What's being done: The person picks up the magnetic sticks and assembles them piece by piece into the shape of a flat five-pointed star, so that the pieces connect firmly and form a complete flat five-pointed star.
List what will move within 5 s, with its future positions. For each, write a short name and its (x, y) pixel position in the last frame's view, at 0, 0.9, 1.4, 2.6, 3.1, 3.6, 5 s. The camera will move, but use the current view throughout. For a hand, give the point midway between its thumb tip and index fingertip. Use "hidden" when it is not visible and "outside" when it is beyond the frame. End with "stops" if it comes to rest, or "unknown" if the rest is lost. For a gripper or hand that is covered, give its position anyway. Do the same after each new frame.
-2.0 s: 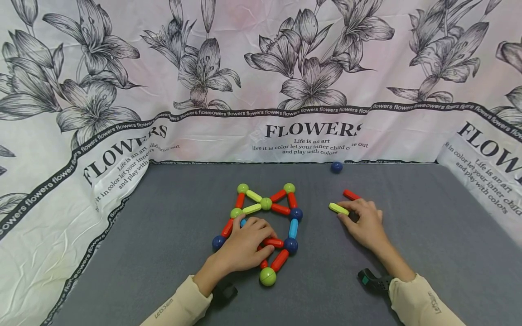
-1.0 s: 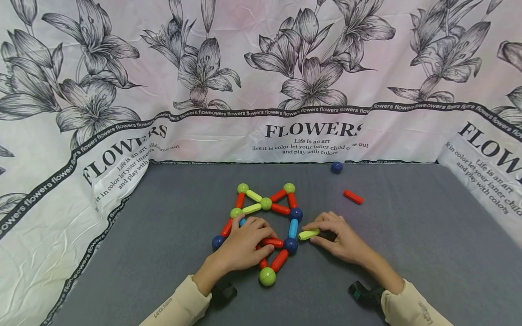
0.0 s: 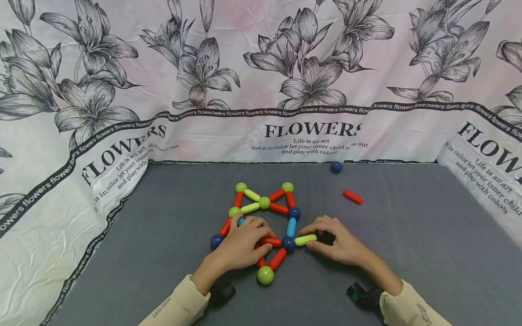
red magnetic stick: (352, 197) (352, 197) (352, 197) (333, 210) (315, 218) (310, 221) (308, 223)
right hand: (307, 238) (331, 211) (360, 199) (336, 212) (320, 220) (315, 224) (309, 236)

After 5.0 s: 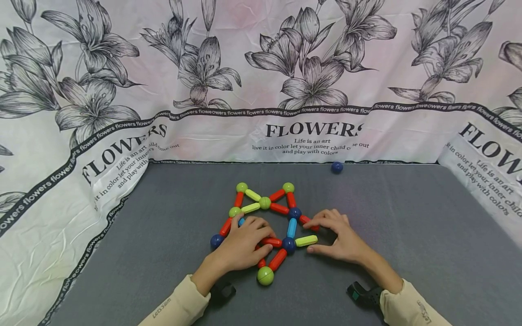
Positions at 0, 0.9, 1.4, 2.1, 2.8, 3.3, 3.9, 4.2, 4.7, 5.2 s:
dark blue magnetic ball: (337, 168) (337, 168) (337, 168) (337, 168) (337, 168) (338, 173) (340, 178) (335, 185) (331, 201) (326, 219)
right hand: (309, 236) (311, 231) (317, 217) (319, 210) (334, 173) (329, 168) (335, 176) (331, 185) (326, 201) (322, 219)

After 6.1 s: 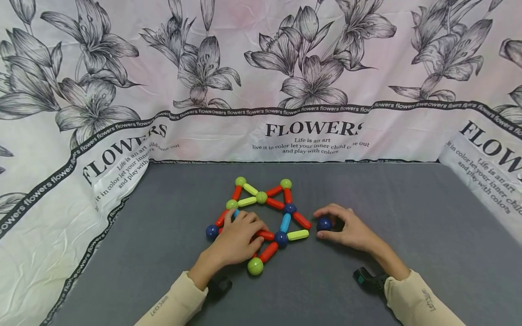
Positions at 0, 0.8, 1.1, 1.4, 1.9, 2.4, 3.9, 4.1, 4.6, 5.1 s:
lime green magnetic stick: (298, 235) (291, 236) (287, 236) (287, 238) (281, 244) (283, 243) (311, 196) (315, 193) (310, 193) (297, 180)
red magnetic stick: (302, 220) (297, 222) (294, 221) (293, 224) (291, 230) (291, 227) (302, 187) (303, 186) (298, 186) (284, 179)
dark blue magnetic ball: (325, 224) (315, 232) (306, 238) (305, 238) (299, 247) (301, 245) (317, 186) (316, 183) (312, 183) (292, 170)
magnetic stick and ball star assembly: (259, 220) (257, 215) (257, 213) (257, 214) (256, 216) (256, 216) (278, 207) (286, 211) (282, 214) (288, 208)
left hand: (270, 235) (282, 241) (278, 238) (278, 240) (283, 244) (283, 242) (278, 232) (288, 241) (264, 222) (271, 232)
right hand: (320, 224) (315, 232) (307, 238) (304, 238) (297, 243) (296, 243) (319, 205) (316, 209) (310, 218) (326, 205)

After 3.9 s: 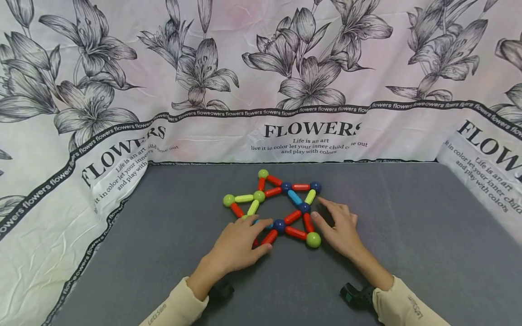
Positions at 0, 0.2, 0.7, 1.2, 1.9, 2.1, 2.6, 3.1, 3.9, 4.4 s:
lime green magnetic stick: (310, 197) (314, 194) (309, 193) (296, 180) (289, 188) (284, 194) stops
red magnetic stick: (301, 187) (302, 186) (297, 187) (283, 179) (274, 188) (270, 195) stops
dark blue magnetic ball: (316, 187) (315, 183) (310, 183) (290, 170) (281, 179) (275, 185) stops
magnetic stick and ball star assembly: (277, 207) (285, 212) (281, 214) (287, 208) (284, 221) (282, 229) stops
left hand: (277, 233) (287, 242) (263, 223) (270, 232) (271, 228) (271, 235) (269, 237) (269, 235) (240, 215) (241, 216)
right hand: (318, 205) (314, 209) (309, 219) (325, 205) (306, 225) (303, 231) (306, 233) (306, 227) (326, 210) (327, 207)

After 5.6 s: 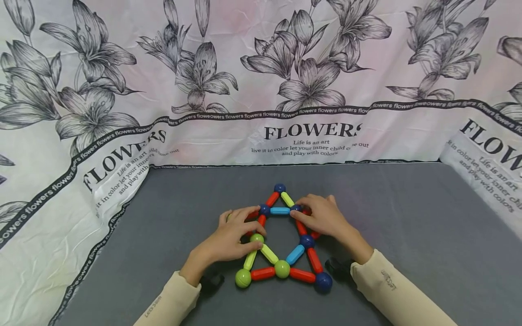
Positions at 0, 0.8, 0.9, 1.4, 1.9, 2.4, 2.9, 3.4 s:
left hand: (268, 240) (268, 241) (268, 241) (264, 228) (244, 219) (242, 221) stops
right hand: (297, 210) (300, 213) (300, 212) (310, 209) (331, 225) stops

